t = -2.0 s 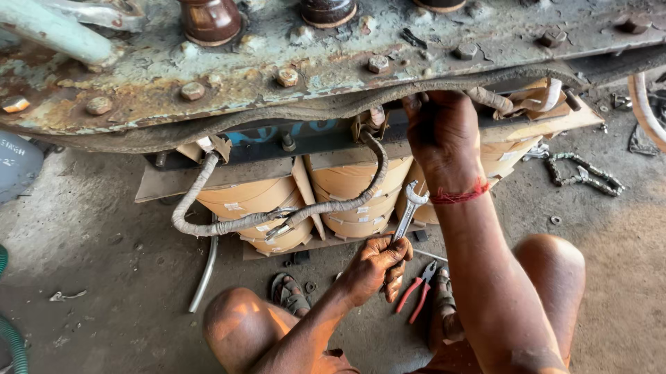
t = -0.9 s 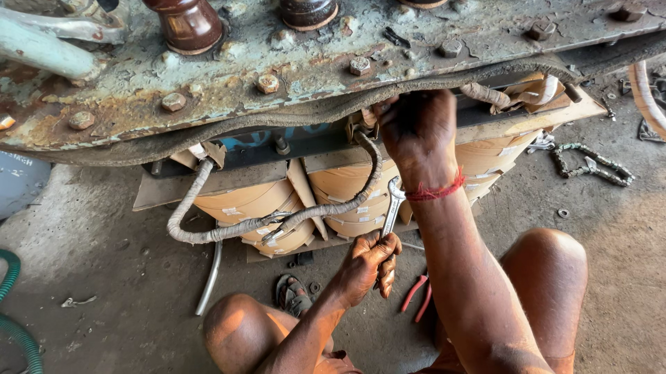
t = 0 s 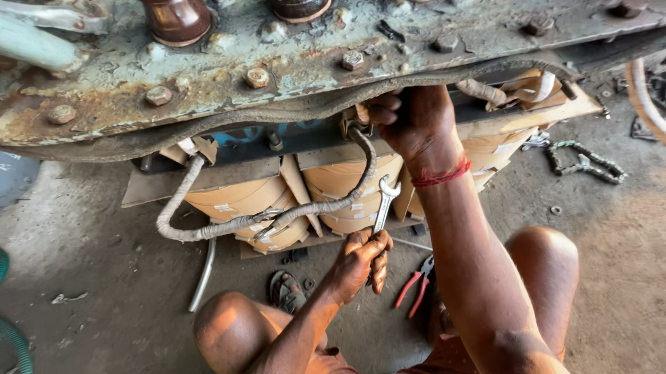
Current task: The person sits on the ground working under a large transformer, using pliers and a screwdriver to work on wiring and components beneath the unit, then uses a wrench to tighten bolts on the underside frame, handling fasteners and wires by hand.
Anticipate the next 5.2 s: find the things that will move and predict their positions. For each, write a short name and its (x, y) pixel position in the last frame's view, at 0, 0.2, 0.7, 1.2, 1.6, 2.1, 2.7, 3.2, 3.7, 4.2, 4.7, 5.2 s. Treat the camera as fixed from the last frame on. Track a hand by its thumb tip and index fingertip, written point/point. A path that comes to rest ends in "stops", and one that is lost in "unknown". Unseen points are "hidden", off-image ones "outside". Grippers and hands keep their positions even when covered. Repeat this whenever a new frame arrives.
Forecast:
steel open-end wrench: (383, 211) (381, 206) (387, 205) (389, 204) (391, 206) (354, 138) (322, 134) (332, 129) hidden hidden hidden hidden
left hand: (384, 231)/(386, 248) (384, 229)/(387, 246) (387, 227)/(390, 246) (389, 230)/(392, 249) (381, 234)/(391, 255) (333, 146)/(367, 156) (320, 116)/(348, 131) (327, 118)/(350, 135) (278, 87)/(292, 106) (253, 64)/(278, 77) (356, 115)/(372, 133) (339, 103)/(357, 126)
right hand: (423, 51)/(394, 58) (430, 60)/(404, 63) (416, 46)/(397, 62) (431, 51)/(401, 58) (433, 54)/(405, 61) (417, 49)/(394, 62) (421, 86)/(393, 93) (438, 120)/(412, 112) (422, 82)/(420, 77) (417, 79)/(416, 75) (420, 82)/(420, 74) (420, 82)/(422, 73)

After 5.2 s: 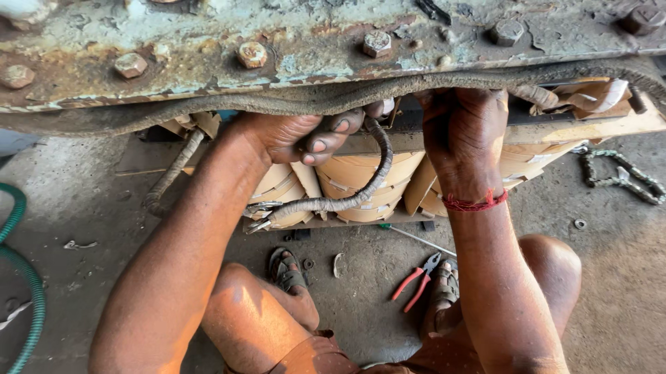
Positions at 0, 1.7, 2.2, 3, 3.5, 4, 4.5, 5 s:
tape-wrapped lead cable: (357, 198) (357, 198) (351, 195) (322, 114) (328, 110) (325, 115) (324, 116) (319, 117)
left hand: (361, 87)/(379, 114) (356, 240)/(364, 236) (302, 199)/(329, 171) (270, 83)/(295, 89) (290, 81)/(305, 70) (285, 87)/(306, 88) (281, 90)/(301, 84) (244, 98)/(242, 84)
right hand: (460, 69)/(464, 58) (595, 64)/outside (405, 234)/(396, 219) (400, 231)/(392, 219) (389, 230)/(383, 220) (384, 237)/(380, 227) (386, 238)/(381, 230) (380, 239)/(378, 230)

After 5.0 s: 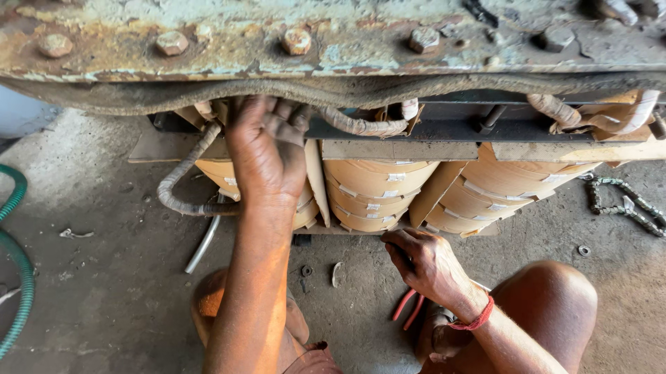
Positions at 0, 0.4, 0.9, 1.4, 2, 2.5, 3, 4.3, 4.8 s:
tape-wrapped lead cable: (338, 121) (334, 122) (419, 136) (424, 166) (425, 149) (426, 132) (421, 134) hidden hidden
left hand: (264, 97)/(263, 84) (211, 67)/(235, 44) (430, 200)/(426, 184) (413, 176)/(423, 144) (390, 110)/(405, 83) (382, 144)/(383, 117) (384, 144)/(378, 127) (490, 140)/(473, 144) (545, 152)/(463, 152)
right hand: (386, 250)/(384, 241) (384, 177)/(394, 143) (413, 179)/(413, 181) (485, 174)/(455, 146) (455, 166)/(471, 150) (531, 119)/(506, 130) (584, 135)/(530, 143) (564, 136)/(518, 122) (606, 120)/(540, 129)

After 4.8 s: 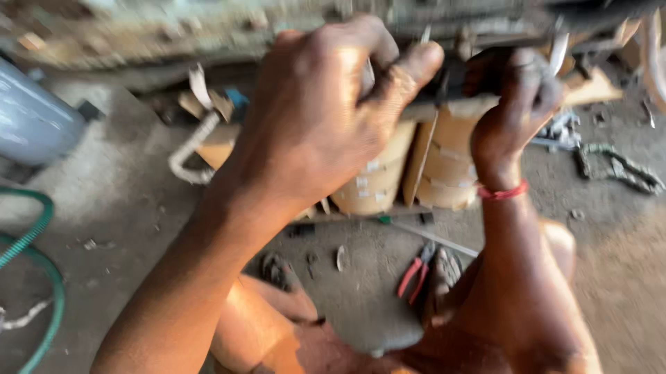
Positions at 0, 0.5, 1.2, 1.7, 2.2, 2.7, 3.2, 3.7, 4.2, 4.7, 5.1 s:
red-handled pliers: (418, 270) (421, 258) (396, 223) (426, 130) (408, 110) (413, 129) (399, 125) (385, 109) (361, 118) (342, 113) (394, 104)
left hand: (425, 66)/(381, 82) (343, 202)/(340, 192) (401, 201)/(389, 203) (379, 99)/(373, 105) (404, 95)/(374, 90) (426, 100)/(430, 95) (434, 109)/(426, 130) (397, 88)/(408, 118) (386, 56)/(406, 73) (378, 83)/(376, 102) (429, 102)/(416, 98)
right hand: (521, 65)/(479, 84) (395, 260)/(416, 240) (387, 249)/(372, 235) (379, 201)/(320, 140) (375, 178)/(334, 124) (403, 185)/(402, 174) (398, 191)/(385, 164) (399, 183)/(407, 174) (369, 175)/(375, 136) (326, 185)/(346, 138) (396, 193)/(395, 172)

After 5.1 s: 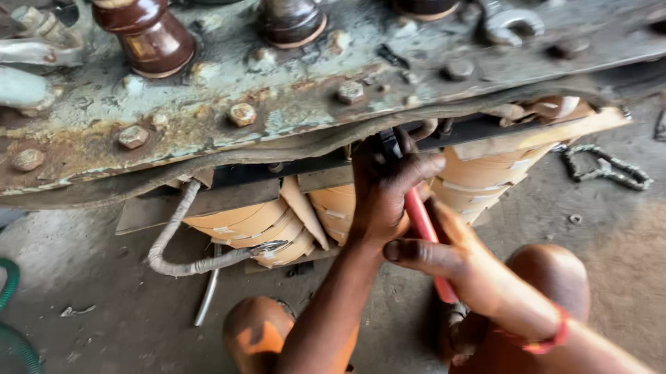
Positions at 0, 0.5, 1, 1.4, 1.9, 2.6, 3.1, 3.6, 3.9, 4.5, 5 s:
red-handled pliers: (412, 199) (455, 188) (436, 190) (368, 187) (359, 189) (350, 177) (371, 178) (409, 176) (412, 173) (374, 181) (413, 173)
left hand: (433, 159)/(418, 154) (457, 150)/(463, 135) (453, 138)/(454, 123) (396, 132)/(394, 143) (366, 152)/(346, 144) (301, 91)/(301, 96) (324, 97)/(326, 100) (308, 115)/(299, 105) (306, 118)/(298, 106) (335, 91)/(329, 78) (339, 94)/(327, 76)
right hand: (407, 256)/(399, 224) (442, 239)/(416, 212) (426, 213)/(408, 217) (346, 228)/(343, 208) (347, 250)/(366, 171) (363, 242)/(339, 202) (372, 231)/(388, 226) (428, 231)/(415, 192) (416, 225)/(402, 185) (371, 232)/(378, 217) (420, 236)/(418, 227)

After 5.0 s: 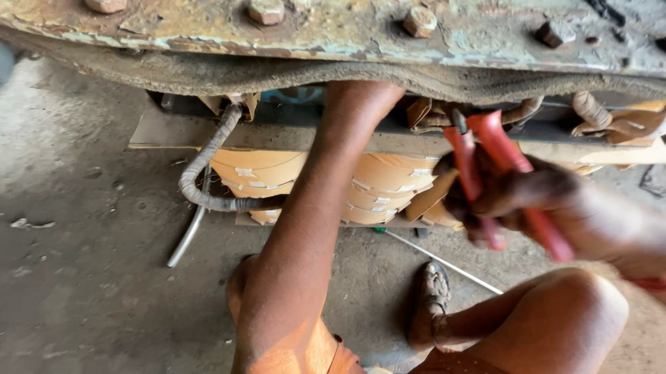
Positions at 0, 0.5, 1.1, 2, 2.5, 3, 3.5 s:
red-handled pliers: (487, 156) (446, 162) (464, 156) (438, 157) (437, 154) (428, 169) (410, 219)
left hand: (407, 52)/(397, 29) (411, 81)/(411, 76) (417, 75)/(421, 72) (478, 127)/(442, 155) (465, 175)/(468, 157) (470, 130)/(452, 128) (463, 136)/(464, 119)
right hand: (481, 223)/(471, 214) (444, 210)/(439, 189) (444, 201)/(438, 162) (421, 212)/(409, 177) (413, 194)/(396, 203) (617, 181)/(557, 153) (566, 173)/(586, 160)

